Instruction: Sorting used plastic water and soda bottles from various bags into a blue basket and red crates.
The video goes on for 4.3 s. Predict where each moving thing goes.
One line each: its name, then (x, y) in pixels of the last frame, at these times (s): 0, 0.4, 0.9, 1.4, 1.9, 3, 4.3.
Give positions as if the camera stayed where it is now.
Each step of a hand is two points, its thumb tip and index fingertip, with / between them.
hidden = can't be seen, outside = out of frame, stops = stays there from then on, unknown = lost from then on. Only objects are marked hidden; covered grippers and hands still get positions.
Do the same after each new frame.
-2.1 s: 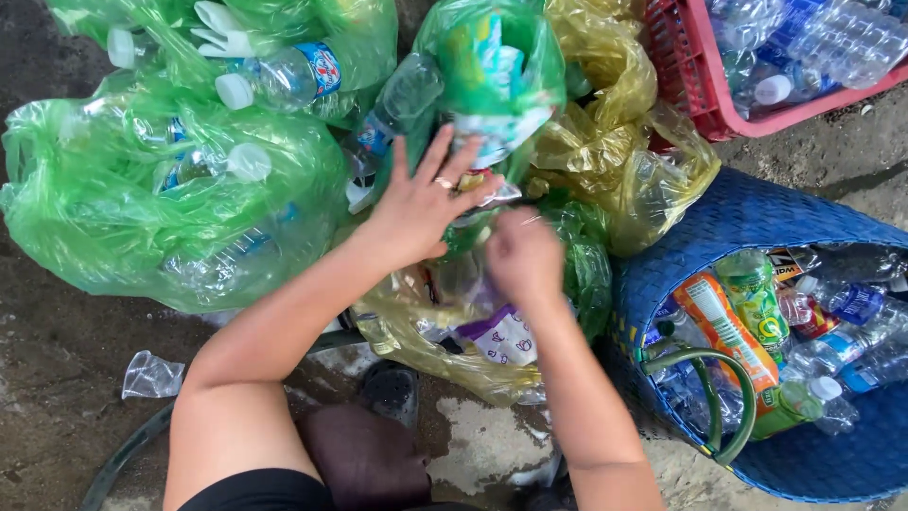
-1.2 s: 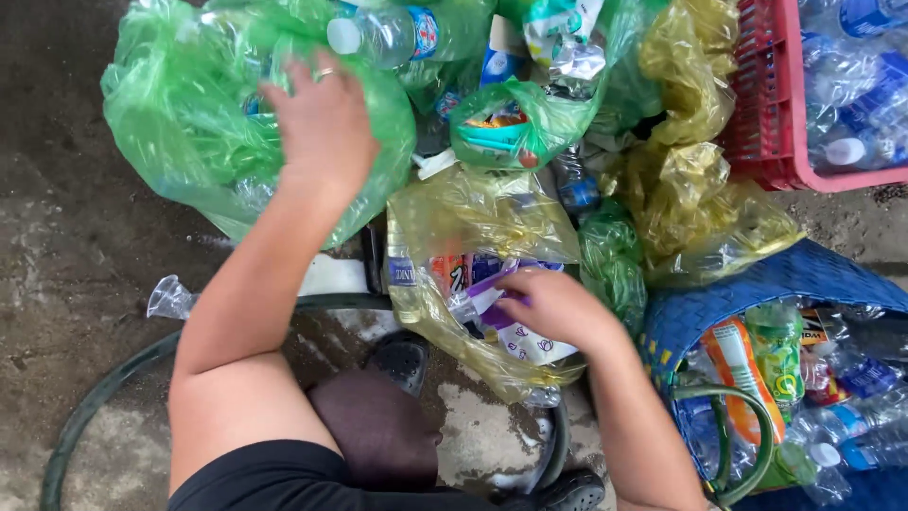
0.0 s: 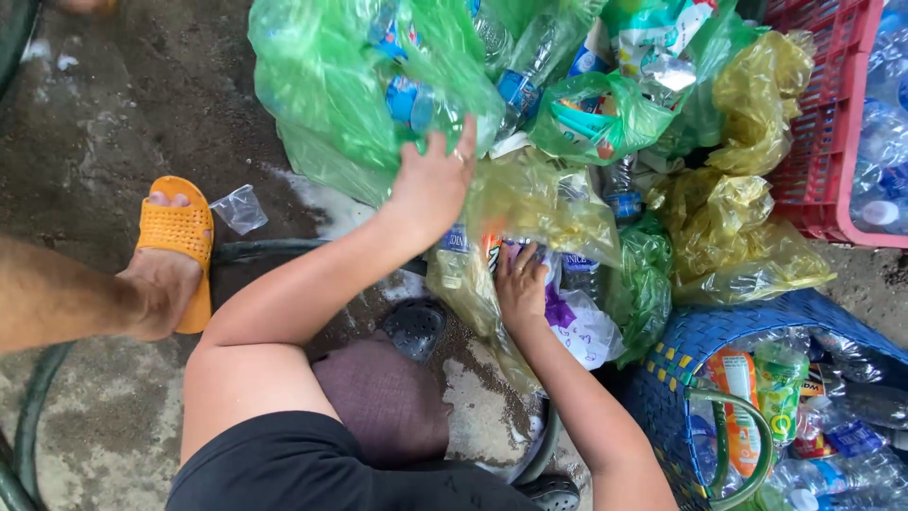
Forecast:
large green bag of bottles: (369, 92) (376, 79) (380, 83) (363, 148) stops
yellow bag of bottles and paper: (525, 248) (526, 256) (526, 256) (533, 268) (576, 270) (576, 270) (528, 257)
white and purple paper wrapper: (582, 324) (582, 324) (582, 324) (537, 328) (615, 409) (615, 409) (576, 377)
clear water bottle with dark blue label: (579, 273) hidden hidden hidden (852, 424) (760, 375) (734, 371)
left hand: (446, 190)/(465, 156) (434, 177)/(458, 139) (445, 84)/(487, 46) (500, 295)/(508, 275) (748, 402)/(896, 497) (816, 443)/(797, 371) (455, 296)/(449, 281)
right hand: (509, 274)/(509, 243) (511, 265)/(532, 247) (511, 276)/(509, 251) (553, 269)/(560, 260) outside (775, 381)/(776, 365) (484, 363)/(482, 324)

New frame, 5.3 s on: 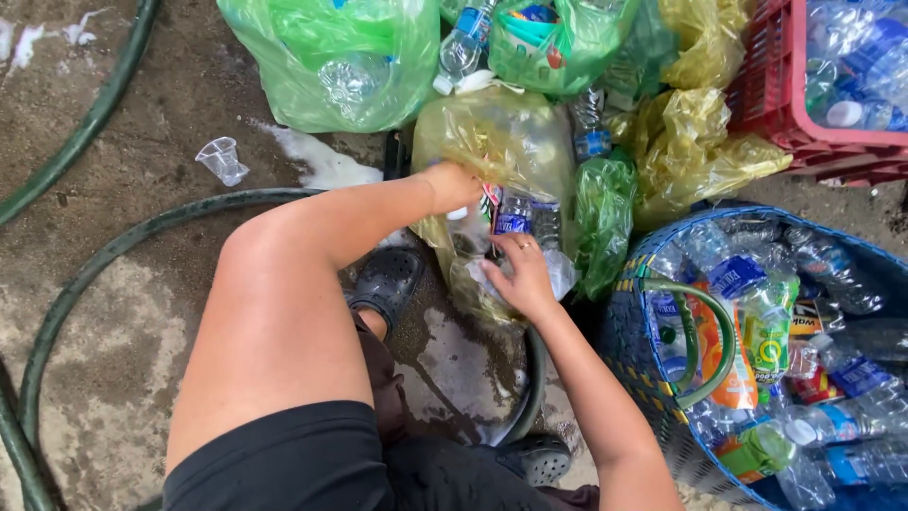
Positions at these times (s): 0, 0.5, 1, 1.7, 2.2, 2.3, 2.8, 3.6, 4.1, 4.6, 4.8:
white and purple paper wrapper: (528, 275) (542, 304) stops
clear water bottle with dark blue label: (468, 230) (558, 201) outside (861, 414) (809, 392) (792, 379) (691, 328) (691, 328) hidden hidden hidden
orange C2 drink bottle: (490, 202) (490, 202) (490, 202) (490, 202) (491, 208) (491, 209) (492, 212) (559, 209) (818, 380) (819, 396) (830, 407)
left hand: (467, 197)/(476, 189) (536, 229)/(566, 153) outside (744, 305)/(744, 308) (572, 240)/(548, 234) (501, 213)/(497, 209) (478, 198)/(493, 191) (510, 220)/(539, 170) (717, 360)/(801, 362) (766, 308)/(724, 354) (774, 311)/(732, 356)
right hand: (485, 265)/(491, 238) (611, 221)/(552, 212) outside (830, 473)/outside (773, 408)/(836, 394) (759, 391)/(811, 368) (724, 363)/(745, 327) (690, 351)/(702, 312) outside/(843, 373) outside outside

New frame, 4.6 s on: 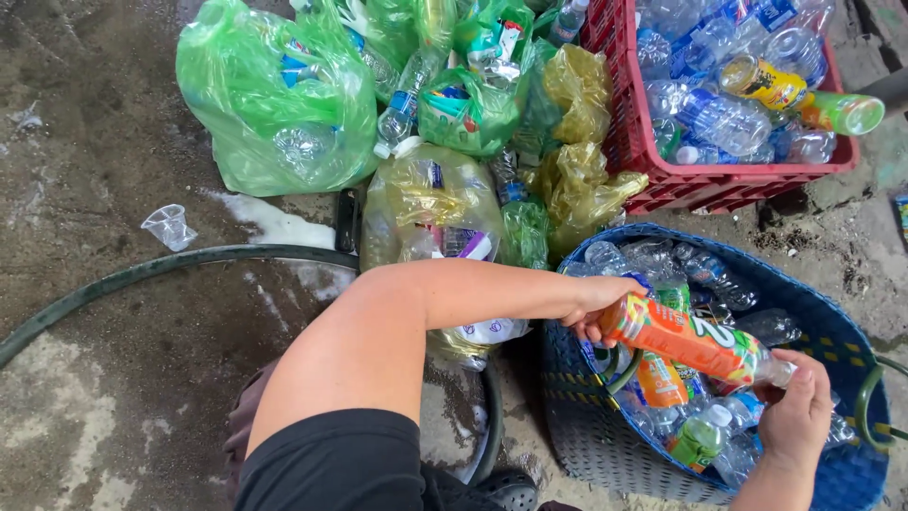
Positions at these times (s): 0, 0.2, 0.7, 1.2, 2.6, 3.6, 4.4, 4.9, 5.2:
small green bag of snack wrappers: (475, 92) (475, 92) (475, 92) (475, 92) (431, 60) outside (417, 42) (427, 81) (394, 55)
green bag of mixed bottles and trash: (386, 35) (386, 35) (386, 35) (386, 35) (386, 35) (386, 35) (386, 35) outside outside
orange C2 drink bottle: (688, 341) (694, 343) (690, 340) (700, 342) (595, 227) stops
left hand: (648, 292)/(629, 338) (654, 294)/(635, 338) (675, 294)/(632, 299) (676, 291)/(655, 325) (468, 215)/(470, 212) (432, 163)/(414, 148) (449, 122)/(435, 103) (332, 65)/(305, 28) (363, 124)/(365, 124)
right hand: (811, 368)/(779, 367) (798, 373)/(792, 358) (783, 376)/(763, 383) (770, 395)/(791, 408) (499, 182)/(495, 169) (625, 55)/(623, 41) (469, 189)/(470, 152) (491, 171)/(497, 128) (424, 105)/(417, 76)

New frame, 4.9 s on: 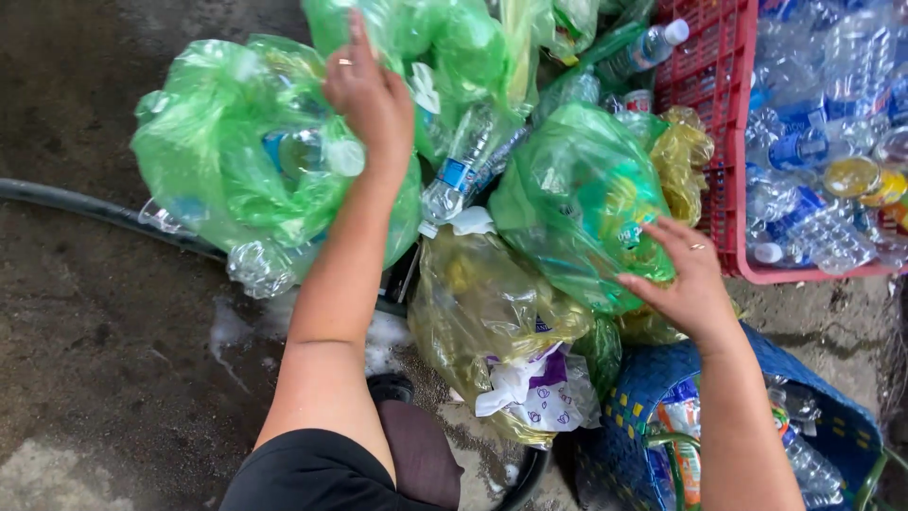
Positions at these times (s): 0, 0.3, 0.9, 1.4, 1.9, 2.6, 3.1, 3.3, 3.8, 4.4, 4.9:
small green bag of snack wrappers: (589, 206) (631, 203) stops
green bag of mixed bottles and trash: (440, 64) (445, 75) (436, 99) (430, 106) (434, 96) (462, 86) (450, 100) (445, 107) (463, 133) (570, 275) (570, 275)
clear bottle with light blue label: (461, 168) (461, 168) (461, 168) (461, 168) (461, 168) (461, 168) (461, 168) (461, 168) (513, 194) (750, 359) (732, 417)
left hand: (386, 72)/(353, 15) (444, 191)/(448, 193) (334, 199)/(310, 205) (350, 194)/(341, 203) (335, 193)/(317, 201) (342, 183)/(313, 195) (322, 158)/(299, 170) (328, 154)/(305, 167) (350, 137)/(334, 144) (676, 387)/(736, 447) (719, 419)/(708, 431)
right hand: (619, 288)/(635, 232) (551, 198)/(550, 158) (510, 196)/(485, 163) (402, 198)/(417, 121) (475, 175)/(491, 118) (537, 124)/(541, 127) (540, 143)/(528, 106) (486, 180)/(477, 133) (524, 221)/(537, 192) (880, 376)/(843, 390) (830, 443)/(809, 437)

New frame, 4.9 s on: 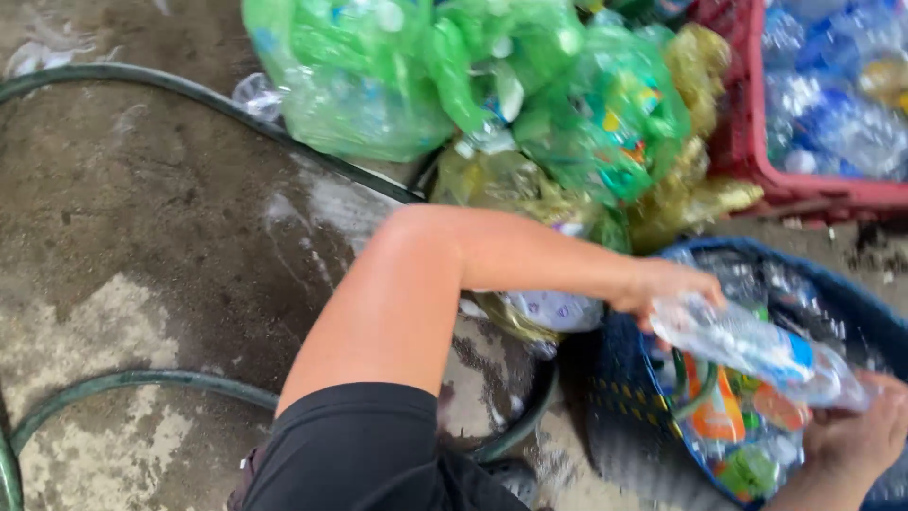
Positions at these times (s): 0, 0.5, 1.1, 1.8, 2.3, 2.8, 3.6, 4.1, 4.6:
yellow bag of bottles and paper: (511, 206) (511, 206) (461, 191) (488, 197) (543, 197) stops
white and purple paper wrapper: (553, 305) (553, 305) (510, 267) (510, 292) (542, 348) stops
clear bottle with light blue label: (759, 352) (719, 332) (745, 310) (745, 310) (745, 310) (745, 310) (745, 310) hidden hidden
clear water bottle with dark blue label: hidden hidden (430, 214) (472, 205) (696, 292) (712, 320) (675, 326) (714, 280) (746, 289)
small water bottle with blue label and white cap: hidden hidden hidden (522, 234) hidden hidden (553, 192) (503, 251) (575, 330)
clear plastic wrapping strip: hidden hidden hidden hidden (697, 347) (625, 307) (618, 307) (613, 306) hidden
left hand: (718, 303)/(709, 329) (684, 303)/(658, 284) (418, 179)/(428, 162) (462, 228)/(472, 227) (687, 334)/(734, 247) (524, 242)/(526, 230) (563, 192)/(566, 172) (538, 232)/(516, 217) (618, 343)/(641, 333)
right hand: (894, 397)/(865, 389) (686, 388)/(735, 337) (470, 294)/(475, 238) (467, 319)/(476, 279) (801, 325)/(769, 285) (736, 394)/(758, 395) (803, 369)/(777, 356) (738, 364)/(770, 368) (776, 403)/(812, 412)

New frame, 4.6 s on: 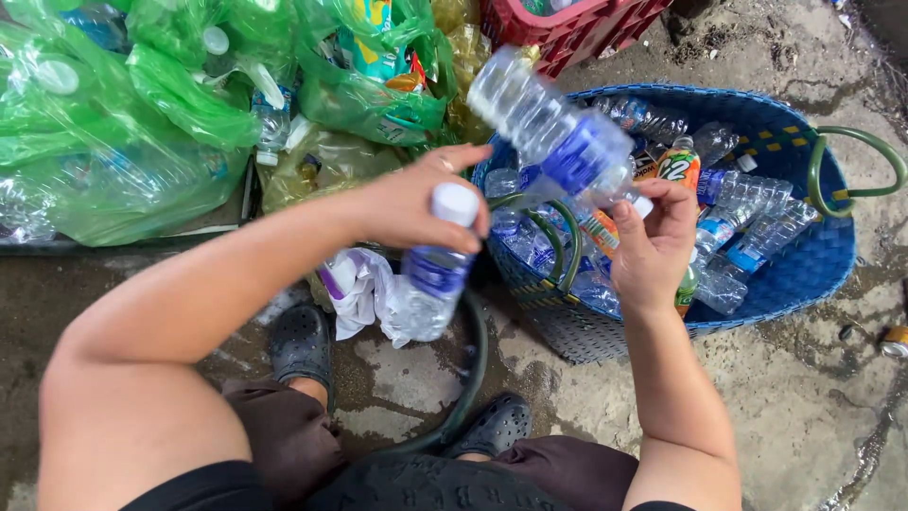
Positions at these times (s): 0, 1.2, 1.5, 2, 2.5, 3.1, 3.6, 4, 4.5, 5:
yellow bag of bottles and paper: (333, 185) (333, 185) (333, 185) (333, 185) (367, 217) (342, 234) (320, 233) (323, 216) stops
clear water bottle with dark blue label: (558, 132) (648, 226) (669, 220) (654, 252) (654, 252) (654, 252) (654, 252) (654, 252) (654, 252) hidden
small water bottle with blue label and white cap: (437, 267) (401, 361) stops
clear water bottle with dark blue label: hidden hidden hidden hidden (413, 224) (392, 199) (372, 190) (352, 195) (374, 135) (598, 119)
clear plastic wrapping strip: hidden hidden hidden (411, 230) hidden hidden (385, 158) (417, 161) hidden hidden
left hand: (466, 252)/(477, 231) (633, 273)/(639, 202) (609, 198)/(600, 156) (467, 227)/(444, 235) (376, 243)/(381, 230) (369, 222)/(372, 190) (296, 181)/(287, 157) (313, 224)/(304, 170) (320, 167)/(300, 99) (558, 87)/(535, 104)
right hand: (620, 206)/(647, 192) (723, 219)/(630, 218) (735, 257)/(738, 217) (584, 370)/(576, 343) (436, 221)/(432, 206) (411, 214)/(428, 190) (432, 160)/(428, 171) (434, 171)/(424, 185) (504, 105)/(460, 131) (702, 98)/(676, 107)

